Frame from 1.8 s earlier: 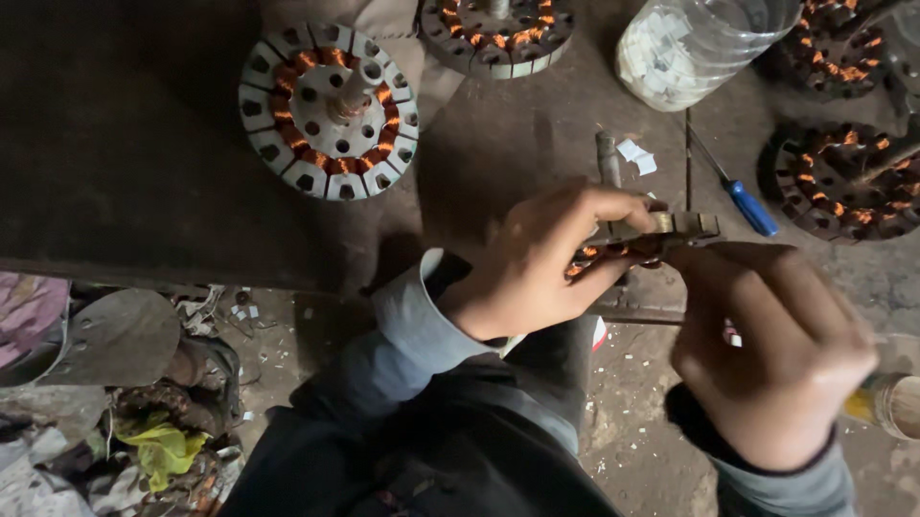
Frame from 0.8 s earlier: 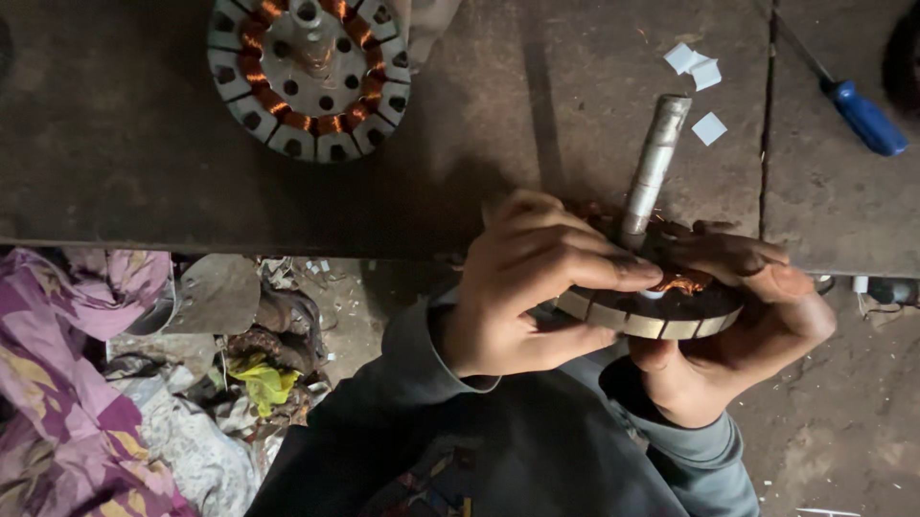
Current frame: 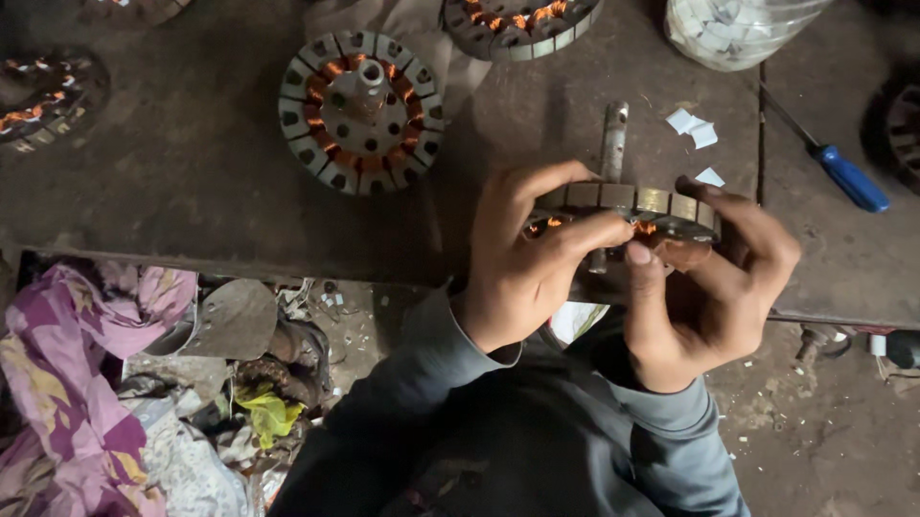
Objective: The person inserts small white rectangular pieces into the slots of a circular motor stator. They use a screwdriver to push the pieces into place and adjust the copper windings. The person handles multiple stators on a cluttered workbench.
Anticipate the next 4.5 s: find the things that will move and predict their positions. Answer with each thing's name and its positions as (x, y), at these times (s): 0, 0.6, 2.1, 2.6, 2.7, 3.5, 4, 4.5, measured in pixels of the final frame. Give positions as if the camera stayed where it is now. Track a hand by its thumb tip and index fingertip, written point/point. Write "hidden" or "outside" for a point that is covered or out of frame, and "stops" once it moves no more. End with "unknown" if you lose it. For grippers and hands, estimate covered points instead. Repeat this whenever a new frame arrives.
copper-wound motor stator with shaft, marked 99: (621, 215) (611, 217) (601, 227) (599, 233) (597, 232) (622, 231) (624, 211) (627, 192)
small white insulation piece: (710, 178) (710, 178) (622, 258) (621, 258) (619, 256) (648, 247) (660, 236) hidden
left hand: (604, 237)/(618, 216) (564, 207)/(562, 195) (577, 248)/(585, 243) (582, 253)/(591, 250) (586, 252)/(591, 248) (613, 278)/(621, 253) (636, 251)/(635, 222) (617, 229)/(596, 195)
right hand: (637, 236)/(671, 241) (749, 203)/(767, 181) (650, 283)/(653, 269) (647, 278)/(646, 268) (647, 281)/(646, 267) (669, 281)/(663, 252) (704, 258)/(689, 248) (693, 228)/(681, 218)

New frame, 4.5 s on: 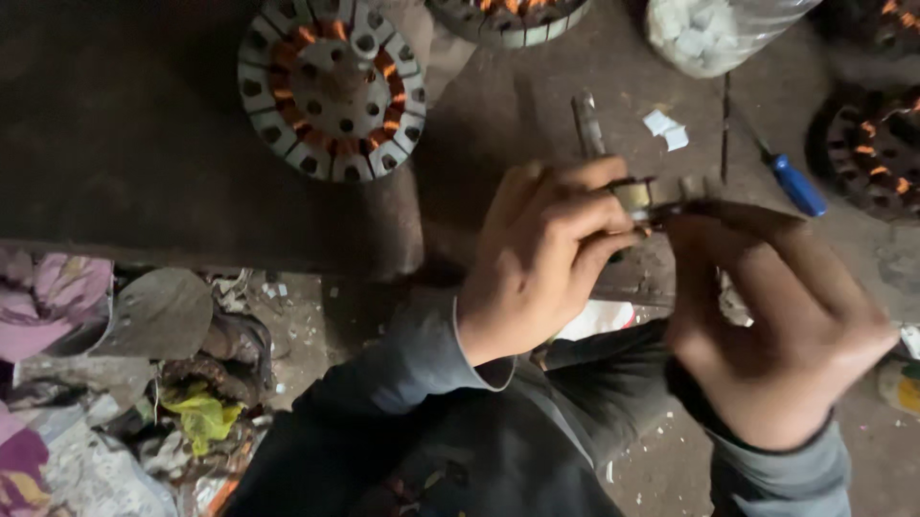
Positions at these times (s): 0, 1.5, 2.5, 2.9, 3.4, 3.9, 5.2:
copper-wound motor stator with shaft, marked 99: (640, 201) (611, 301) (589, 205) (593, 195) (597, 197) (577, 191) (645, 210)
left hand: (622, 239)/(613, 203) (594, 326)/(594, 268) (562, 232)/(558, 197) (566, 230)/(579, 206) (571, 227)/(588, 208) (570, 194)/(558, 144) (601, 223)/(625, 205)
right hand: (702, 241)/(693, 230) (601, 351)/(679, 255) (693, 208)/(707, 208) (603, 244)/(623, 230) (607, 235)/(630, 226) (699, 214)/(726, 202) (709, 239)/(729, 233)

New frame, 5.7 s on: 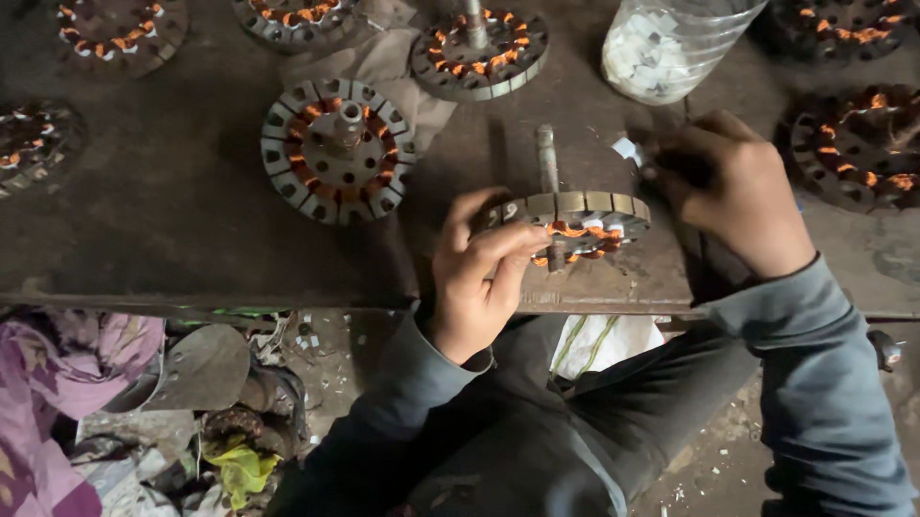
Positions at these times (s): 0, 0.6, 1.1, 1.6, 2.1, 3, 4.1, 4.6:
copper-wound motor stator with shaft, marked 99: (568, 225) (576, 227) (575, 225) (580, 221) (582, 217) (591, 237) (604, 221) (612, 226)
small white insulation piece: (643, 159) (627, 197) (608, 245) (581, 241) (583, 234) (603, 250) hidden hidden
left hand: (538, 239)/(532, 228) (548, 249)/(558, 230) (547, 250)/(563, 230) (563, 254)/(584, 243) (561, 245)/(575, 231) (576, 263)/(587, 254) (575, 258)/(580, 244) (561, 247)/(591, 195)
right hand: (653, 176)/(662, 149) (660, 179)/(669, 167) (650, 271)/(652, 257) (626, 260)/(621, 246) (638, 260)/(626, 240) (648, 277)/(642, 272) (636, 260)/(623, 241) (659, 262)/(628, 236)

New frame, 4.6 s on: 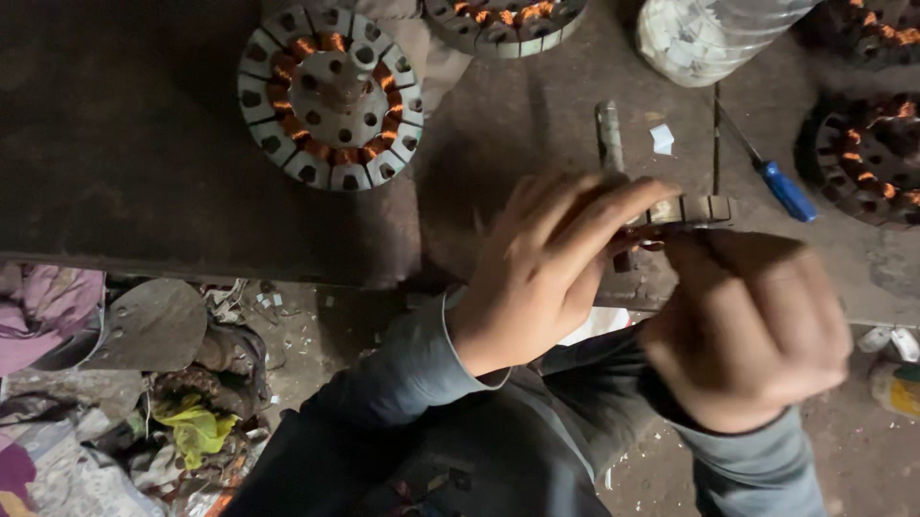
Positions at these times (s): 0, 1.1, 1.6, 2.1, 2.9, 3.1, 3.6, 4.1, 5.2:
copper-wound motor stator with shaft, marked 99: (664, 218) (619, 296) (611, 255) (613, 182) (615, 204) (608, 208) stops
small white insulation piece: (661, 135) (661, 135) (661, 135) hidden hidden hidden (623, 242) (618, 239) (623, 232)
left hand: (594, 234)/(650, 180) (602, 319)/(602, 266) (599, 283)/(582, 212) (604, 198)/(600, 125) (599, 231)/(606, 201) (597, 238)/(602, 214) (589, 240)/(592, 223) (580, 242)/(586, 230) (590, 250)/(589, 236)
right hand: (708, 262)/(682, 232) (615, 329)/(667, 278) (702, 245)/(708, 209) (668, 128)/(678, 112) (731, 134)/(725, 87) (756, 195)/(777, 200) (651, 261)/(664, 249) (649, 260)/(651, 250) (647, 261)/(654, 251)

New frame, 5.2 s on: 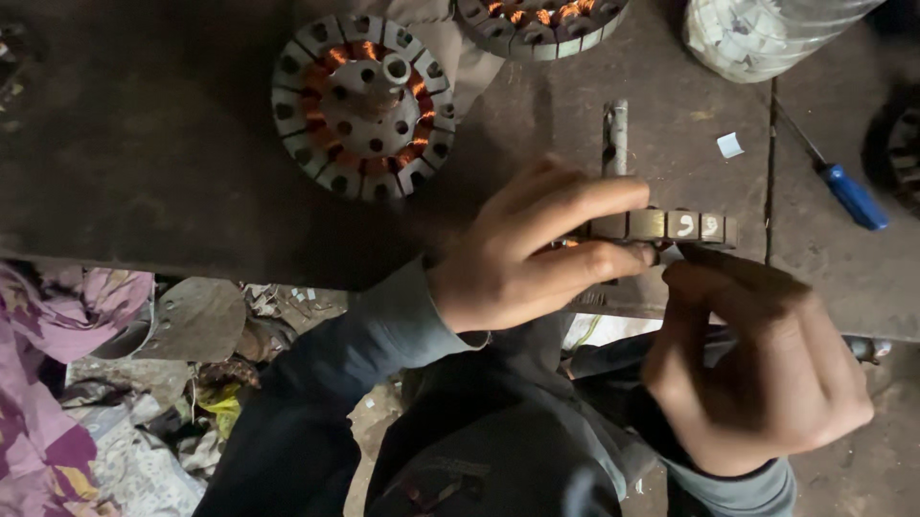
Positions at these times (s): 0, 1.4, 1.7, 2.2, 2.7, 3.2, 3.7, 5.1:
copper-wound motor stator with shaft, marked 99: (647, 228) (640, 226) (637, 234) (626, 231) (614, 189) (631, 232) (610, 235) (631, 235)
blue-handled screwdriver: (834, 175) (890, 225) (873, 223) (830, 217) (513, 223) outside (762, 173) (895, 203)
left hand: (632, 270)/(632, 257) (629, 247)/(629, 173) (623, 255)/(624, 183) (626, 261)/(624, 186) (589, 246)/(583, 215) (620, 265)/(615, 190) (623, 273)/(618, 199) (621, 269)/(609, 210)
right hand: (697, 288)/(705, 279) (877, 226)/(911, 220) (866, 260)/(871, 248) outside/(845, 210) (542, 237)/(579, 207) (624, 256)/(643, 213) (726, 238)/(682, 214) (672, 309)/(693, 268)

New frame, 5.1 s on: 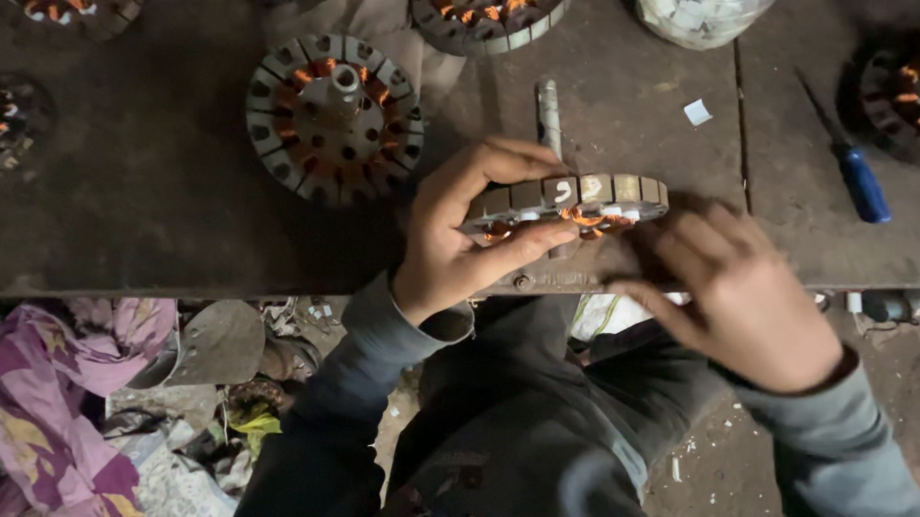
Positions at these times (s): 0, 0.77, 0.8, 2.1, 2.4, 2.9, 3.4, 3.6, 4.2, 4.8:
copper-wound motor stator with shaft, marked 99: (568, 205) (555, 201) (555, 200) (561, 188) (568, 183) (568, 193) (572, 204) (575, 203) (573, 198) (572, 196)
small white insulation piece: hidden (607, 222) (604, 215) hidden (592, 197) (635, 204) (625, 217) (626, 213) hidden hidden
left hand: (566, 239)/(543, 185) (566, 242)/(555, 170) (566, 242)/(555, 171) (572, 222)/(548, 158) (579, 211)/(561, 156) (587, 228)/(571, 172) (589, 235)/(570, 180) (588, 236)/(571, 180) (584, 239)/(567, 169) (580, 236)/(565, 176)
right hand: (636, 279)/(648, 237) (641, 240)/(643, 233) (637, 238)/(639, 233) (615, 223)/(590, 208) (627, 213)/(611, 209) (664, 222)/(673, 225) (643, 219)/(660, 236) (648, 236)/(647, 235) (634, 222)/(616, 219) (631, 254)/(604, 217)

